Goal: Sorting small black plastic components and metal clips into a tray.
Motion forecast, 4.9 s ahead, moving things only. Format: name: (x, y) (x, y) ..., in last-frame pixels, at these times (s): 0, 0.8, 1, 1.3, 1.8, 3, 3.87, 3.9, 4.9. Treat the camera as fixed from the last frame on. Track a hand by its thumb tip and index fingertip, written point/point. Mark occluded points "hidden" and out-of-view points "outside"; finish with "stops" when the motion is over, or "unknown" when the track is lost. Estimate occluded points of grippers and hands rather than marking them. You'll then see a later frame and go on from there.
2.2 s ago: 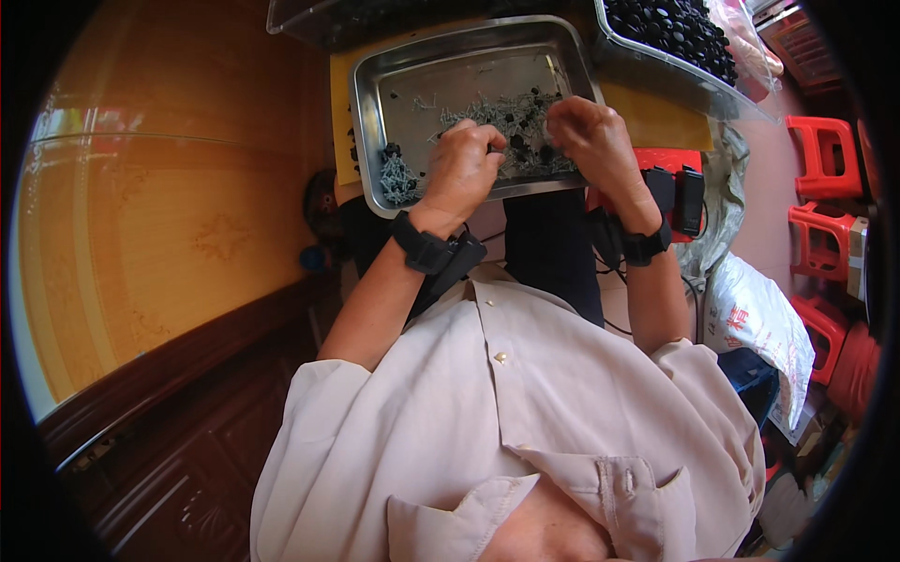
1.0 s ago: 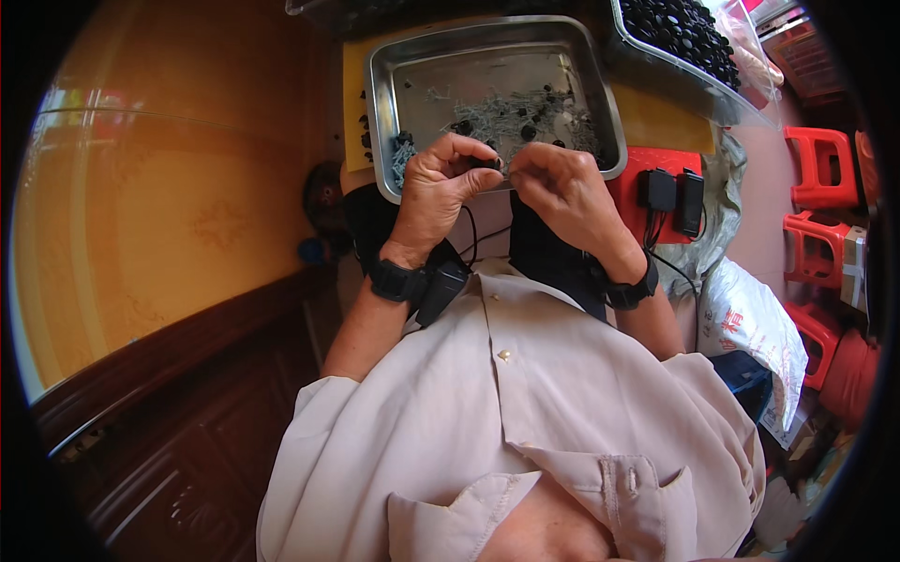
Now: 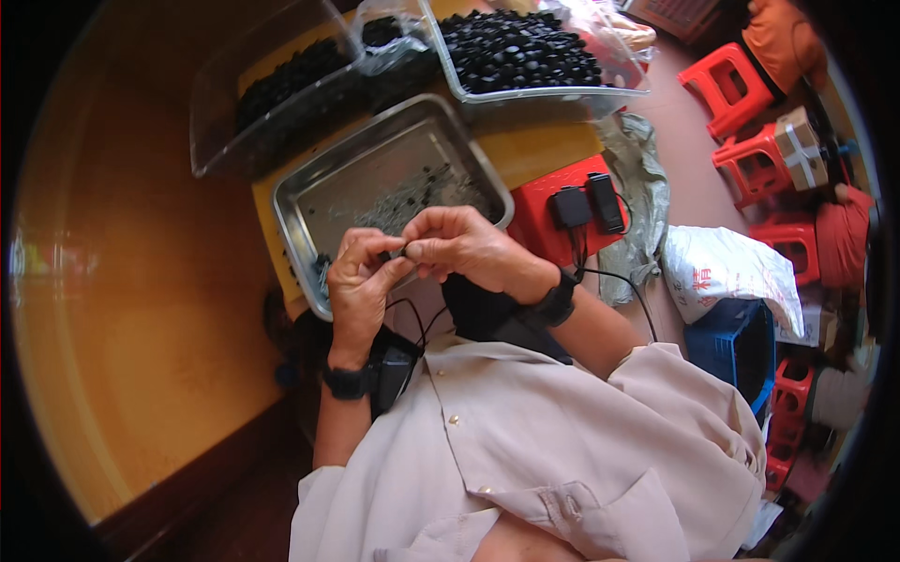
round black plastic cap: (392, 254) (372, 222) (379, 216) (383, 228) (388, 235) (394, 245) (396, 250) stops
small black insert with metal clip: hidden (416, 210) (420, 205) (404, 218) (396, 230) hidden hidden hidden hidden
left hand: (410, 260)/(401, 244) (366, 228)/(364, 209) (364, 222)/(373, 205) (367, 233)/(377, 216) (378, 241)/(382, 222) (403, 254)/(393, 236) (406, 255)/(398, 242) stops
right hand: (412, 244)/(408, 244) (430, 209)/(419, 197) (431, 203)/(422, 198) (412, 217)/(407, 212) (406, 236)/(403, 224) (411, 234)/(406, 236) (411, 243)/(412, 241) stops

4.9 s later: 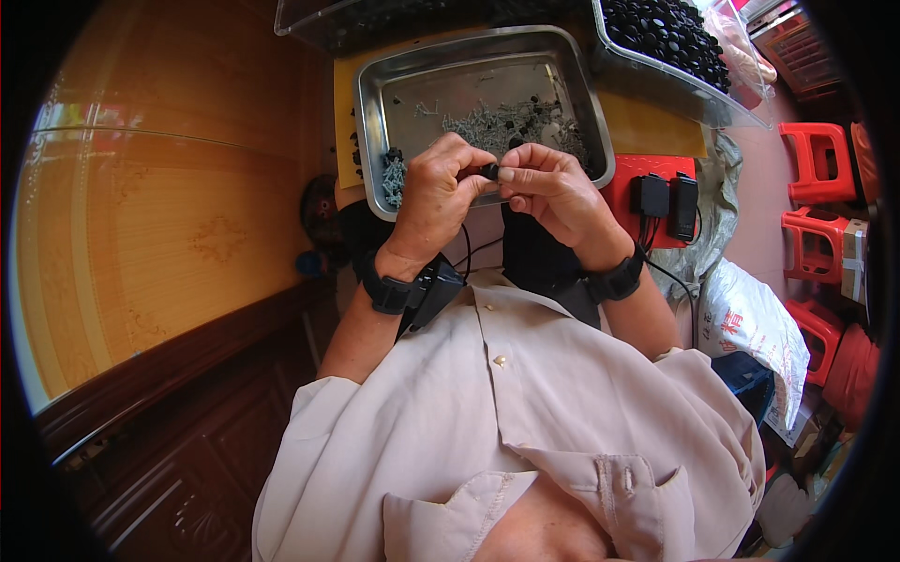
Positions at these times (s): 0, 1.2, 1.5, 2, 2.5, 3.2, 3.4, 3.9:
round black plastic cap: hidden (452, 140) (452, 140) (452, 140) (445, 146) (468, 149) (472, 153) hidden
left hand: (492, 181)/(492, 162) (413, 173)/(407, 148) (426, 179)/(426, 166) (398, 152)/(402, 139) (451, 158)/(449, 148) (458, 150)/(464, 137) (463, 156)/(468, 141) (457, 158)/(452, 152)
right hand: (507, 171)/(507, 164) (695, 57)/(687, 38) (536, 159)/(533, 137) (496, 170)/(496, 159) (512, 146)/(512, 142) (492, 143)/(486, 134) (486, 147)/(483, 140) (491, 156)/(485, 153)

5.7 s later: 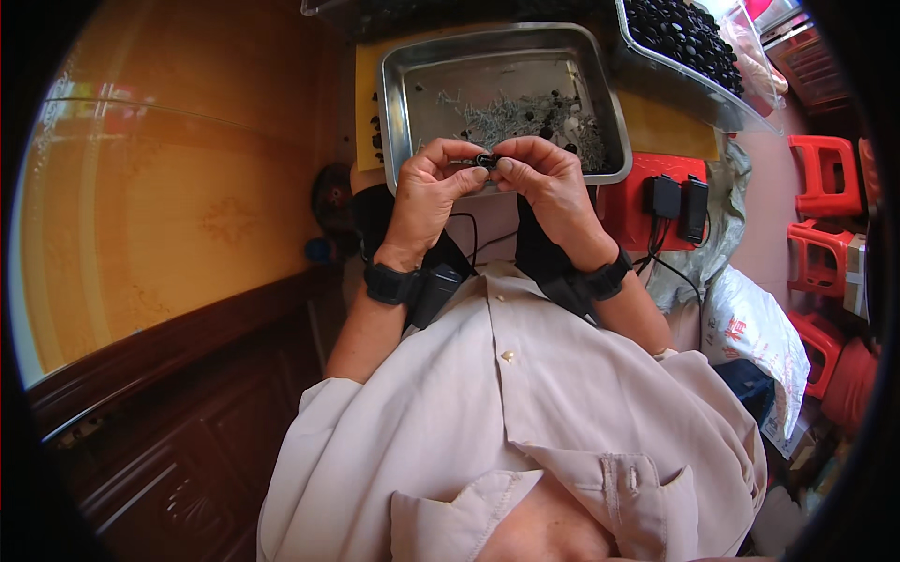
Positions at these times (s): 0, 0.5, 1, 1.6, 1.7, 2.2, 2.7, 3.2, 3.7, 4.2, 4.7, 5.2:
left hand: (481, 171)/(479, 153) (473, 177)/(468, 158) (479, 181)/(471, 157) (487, 180)/(475, 147) (488, 180)/(477, 146) (492, 181)/(484, 149) (494, 184)/(486, 156) (516, 174)/(504, 128) (583, 537)/outside (421, 164)/(427, 152) (436, 162)/(438, 161) (468, 148)/(462, 143)
right hand: (504, 160)/(498, 151) (491, 173)/(487, 160) (492, 173)/(492, 167) (504, 168)/(499, 161) (506, 167)/(500, 159) (509, 170)/(510, 164) (502, 173)/(511, 167) (577, 107)/(581, 100) (619, 102)/(615, 81) (448, 172)/(450, 162) (511, 150)/(506, 143) (513, 150)/(507, 143)

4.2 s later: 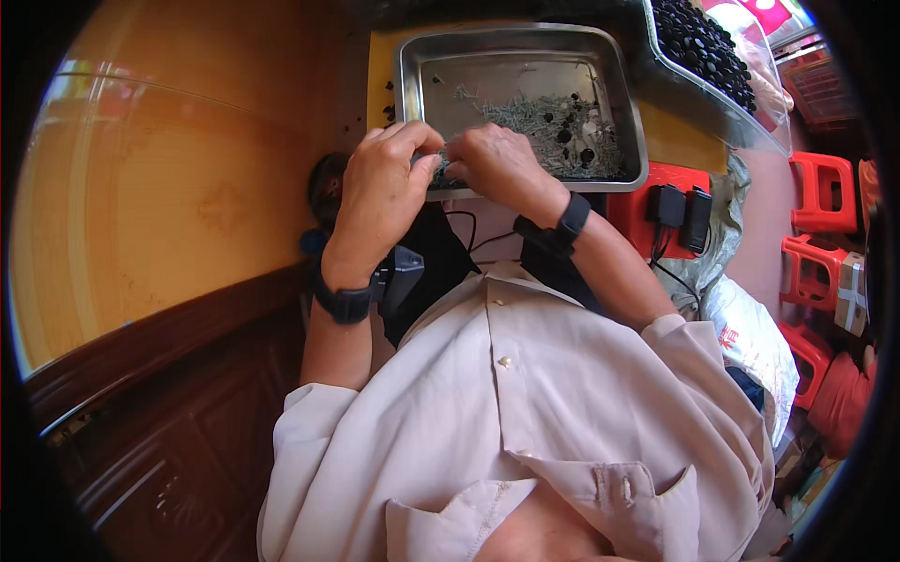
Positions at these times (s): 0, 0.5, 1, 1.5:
left hand: (438, 161)/(445, 148) (446, 159)/(448, 158) (481, 147)/(475, 140) (480, 136)/(476, 138)
right hand: (458, 170)/(460, 160) (523, 150)/(518, 143) (525, 150)/(519, 143) (531, 144)/(530, 139)

